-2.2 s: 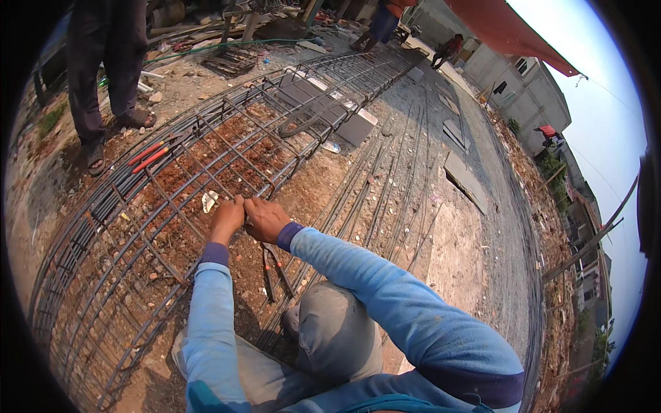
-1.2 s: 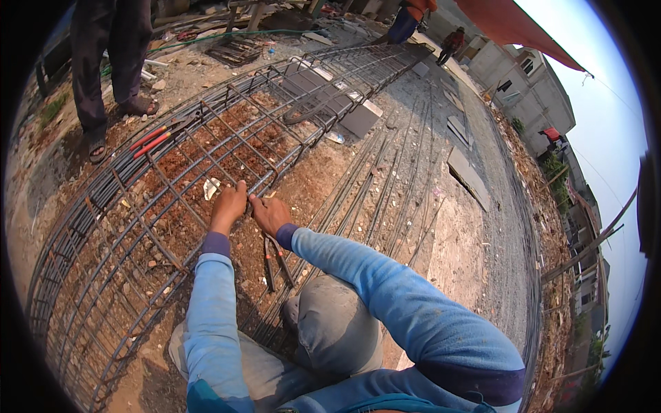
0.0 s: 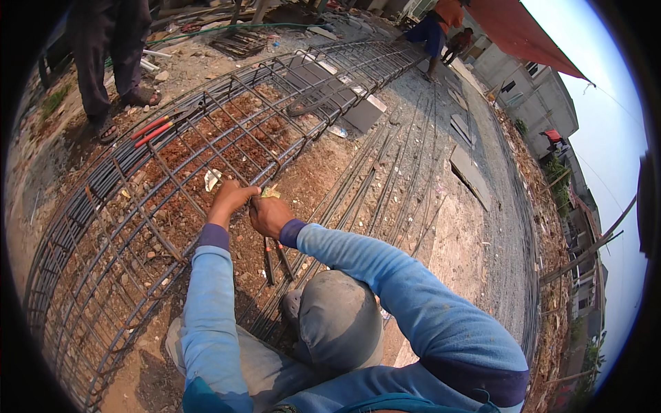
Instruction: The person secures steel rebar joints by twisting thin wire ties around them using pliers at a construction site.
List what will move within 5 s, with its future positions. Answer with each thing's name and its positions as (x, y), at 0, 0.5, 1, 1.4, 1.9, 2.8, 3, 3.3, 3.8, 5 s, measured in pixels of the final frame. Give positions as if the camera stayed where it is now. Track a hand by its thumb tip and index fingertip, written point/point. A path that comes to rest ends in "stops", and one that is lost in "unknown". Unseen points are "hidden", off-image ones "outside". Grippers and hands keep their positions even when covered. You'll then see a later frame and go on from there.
black pliers with orange bands: (274, 251) (274, 251) (274, 251) (275, 248) (283, 249) (300, 198) (291, 175) (271, 162) (303, 180) (267, 153)
left hand: (259, 188)/(241, 195) (247, 174)/(242, 193) (246, 177)/(241, 192) (242, 172)/(223, 173) (242, 166)/(239, 168) (238, 165)/(246, 171) (239, 162)/(246, 168) (238, 160)/(252, 172) (231, 158)/(249, 173) (230, 153)/(251, 176)
right hand: (253, 208)/(257, 206) (260, 204)/(265, 201) (268, 205)/(273, 208) (276, 261)/(279, 245) (280, 258)/(284, 246) (294, 208)/(297, 200) (303, 178)/(289, 164) (274, 146)/(252, 147) (307, 181)/(311, 181) (277, 141)/(258, 141)

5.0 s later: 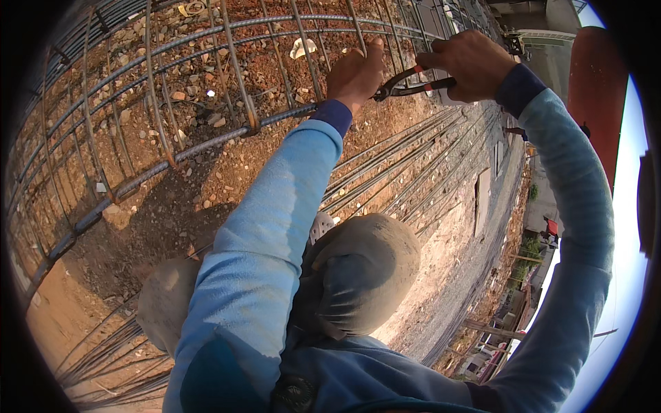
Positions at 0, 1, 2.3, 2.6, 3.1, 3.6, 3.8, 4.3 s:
black pliers with orange bands: (421, 78) (397, 150) (404, 143) (398, 154) (395, 150) (404, 140) (400, 138) (391, 148)
left hand: (376, 44)/(371, 79) (404, 116)/(405, 122) (408, 117)/(405, 128) (404, 114)/(405, 113) (405, 117)/(400, 123) (406, 107)/(402, 114) (403, 104)/(397, 112) (400, 107)/(400, 119)
right hand: (451, 83)/(432, 65) (421, 162)/(390, 168) (401, 176)/(405, 166) (394, 173)/(387, 181) (380, 173)/(391, 180) (404, 175)/(415, 159) (405, 164)/(418, 153) (382, 180)/(380, 180)

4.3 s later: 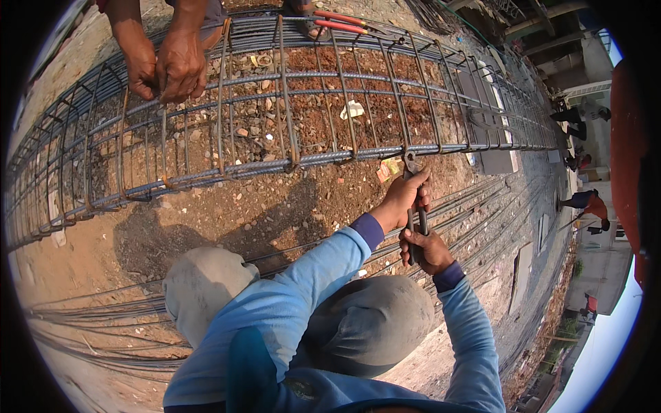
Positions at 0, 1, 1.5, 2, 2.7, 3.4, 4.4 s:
black pliers with orange bands: (415, 204) (374, 248) (374, 248) (374, 248) (374, 248) (374, 248) (372, 220)
thin wire tie: hidden (383, 171) (445, 209) (443, 209) (454, 222) (420, 215) (373, 119)
left hand: (426, 167)/(428, 179) (383, 171)/(380, 174) (452, 196)/(451, 200) (459, 169)/(463, 184) (474, 198)/(466, 210) (441, 148)/(449, 164) (381, 97)/(381, 105)
right hand: (405, 233)/(404, 235) (395, 232)/(383, 230) (432, 224)/(425, 213) (439, 220)/(427, 221) (446, 228)/(434, 228) (415, 243)/(408, 237) (389, 221)/(387, 220)

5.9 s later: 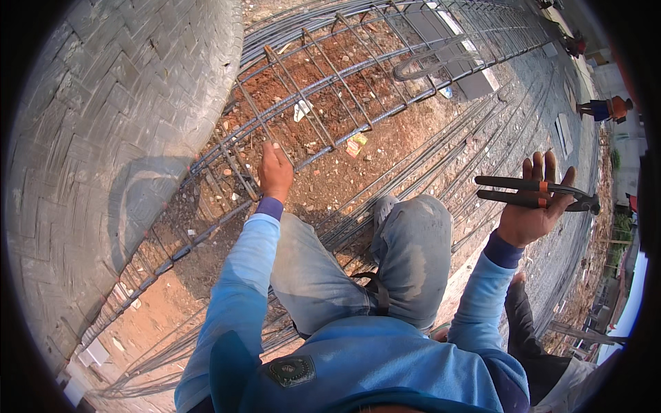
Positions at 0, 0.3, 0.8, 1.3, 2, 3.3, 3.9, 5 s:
black pliers with orange bands: (537, 193) (434, 173) (367, 145) (370, 146) (377, 108) (371, 86) (370, 81) (361, 92)
thin wire tie: hidden hidden hidden hidden hidden (335, 163) (395, 195) (348, 231)
left hand: (276, 144)/(274, 146) (274, 150)/(272, 151) (313, 152)/(303, 148) (310, 151)/(300, 149) (314, 151)/(307, 147) (330, 151)/(324, 153) (355, 154)/(363, 147) (288, 214)/(291, 195)
right hand: (569, 197)/(563, 163) (436, 166)/(421, 147) (356, 140)/(355, 145) (355, 143)/(359, 146) (388, 115)/(377, 93) (372, 114)/(363, 96) (369, 98)/(364, 66) (377, 94)/(366, 82)

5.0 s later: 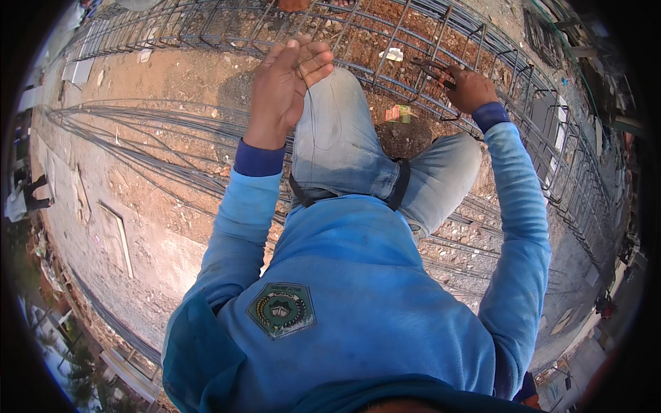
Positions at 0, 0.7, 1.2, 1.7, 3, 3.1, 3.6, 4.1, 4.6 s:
black pliers with orange bands: (442, 76) (456, 80) stops
thin wire tie: (312, 108) (363, 110) (380, 107) (441, 110) (441, 109) (433, 105) (415, 105) (413, 93) (416, 93)
left hand: (292, 43)/(309, 41) (351, 36)/(370, 36) (338, 22)/(358, 21) (421, 49)/(439, 58) (424, 114)/(420, 103) (421, 115)/(417, 105) (410, 112)/(409, 111) (407, 79)/(409, 80) (410, 87)/(413, 81)
right hand: (451, 90)/(453, 78) (378, 103)/(364, 87) (425, 145)/(429, 152) (456, 142)/(448, 138) (466, 96)/(465, 92) (458, 93)/(457, 90) (426, 94)/(429, 95) (415, 100)/(423, 98) (415, 98)/(422, 99)

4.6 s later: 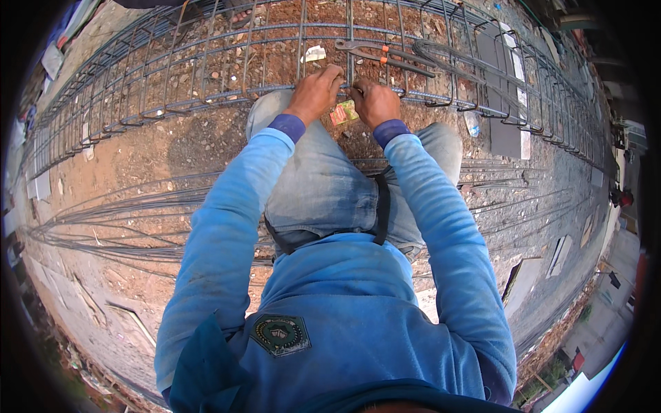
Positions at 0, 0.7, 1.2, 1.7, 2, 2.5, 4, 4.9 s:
black pliers with orange bands: (384, 55) (384, 55) (384, 55) (384, 55) (384, 55) (384, 55) (384, 55) (398, 118)
thin wire tie: (348, 87) (349, 89) (351, 87) (347, 86) (349, 86) (352, 88) (348, 98) (351, 104)
left hand: (339, 83)/(340, 75) (341, 84)/(346, 78) (335, 94)/(338, 88) (337, 80)/(335, 76) (343, 76)/(338, 70) (352, 74)/(340, 81) (356, 76)/(340, 89) (353, 116)/(353, 118)
right hand: (350, 92)/(358, 89) (351, 93)/(357, 87) (360, 90)/(361, 87) (352, 92)/(357, 90) (349, 93)/(354, 91) (355, 97)/(359, 92) (343, 114)/(345, 116) (385, 117)/(386, 118)

